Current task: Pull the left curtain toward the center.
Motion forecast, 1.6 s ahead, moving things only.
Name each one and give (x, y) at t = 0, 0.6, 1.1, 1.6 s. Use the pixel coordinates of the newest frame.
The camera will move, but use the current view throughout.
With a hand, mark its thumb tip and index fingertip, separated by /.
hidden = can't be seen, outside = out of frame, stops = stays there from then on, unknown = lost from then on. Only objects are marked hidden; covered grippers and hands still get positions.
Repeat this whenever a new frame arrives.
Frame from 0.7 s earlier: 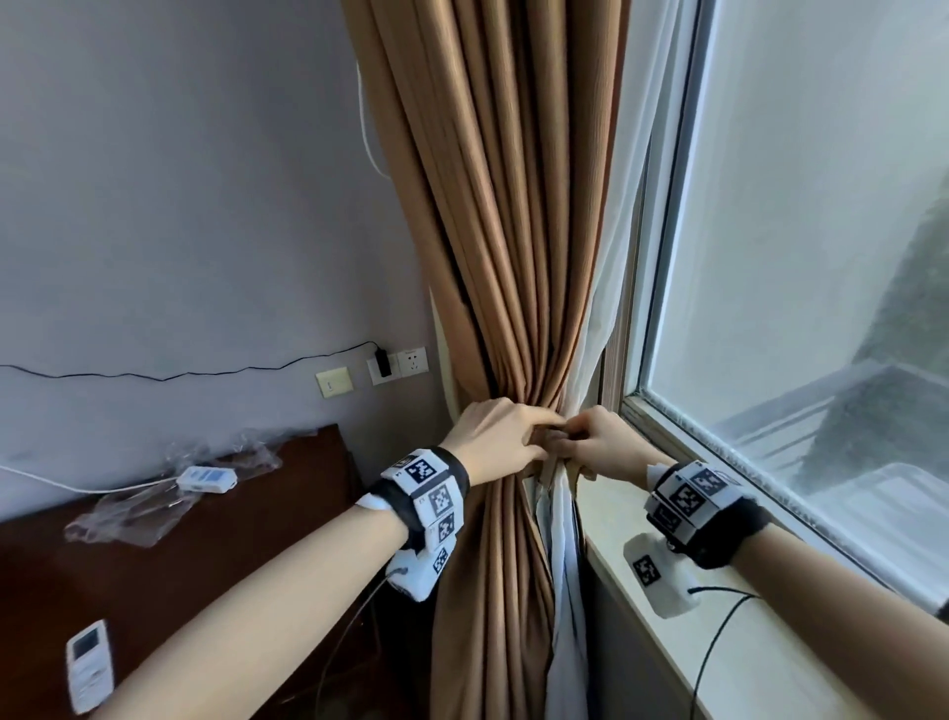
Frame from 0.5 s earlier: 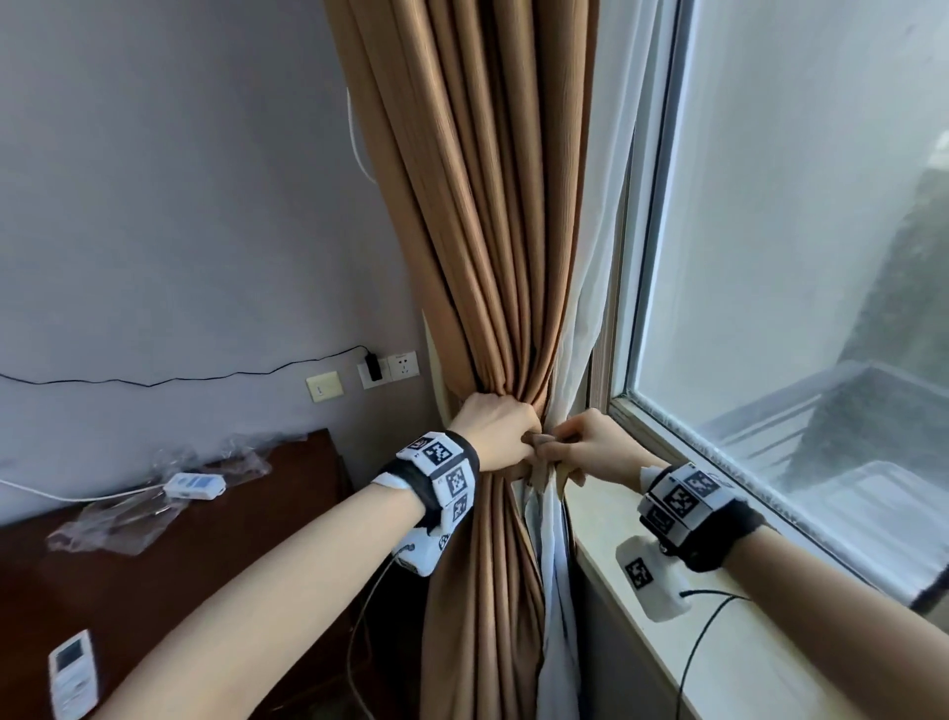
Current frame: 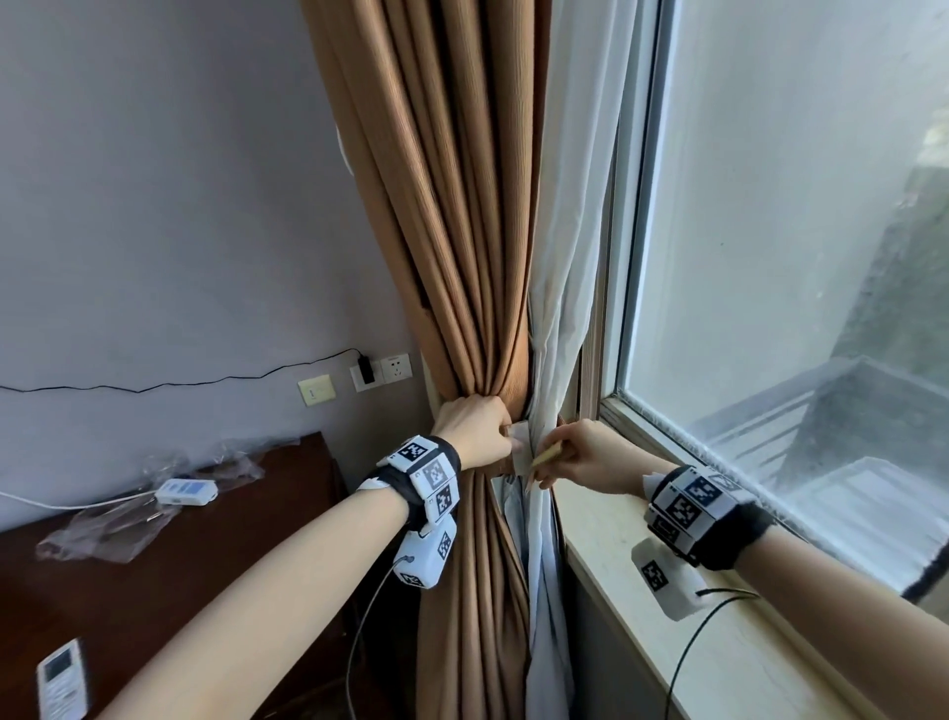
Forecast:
right hand: (543, 467)/(540, 467) (535, 450)/(520, 455) (518, 447)/(535, 444) (509, 480)/(526, 472)

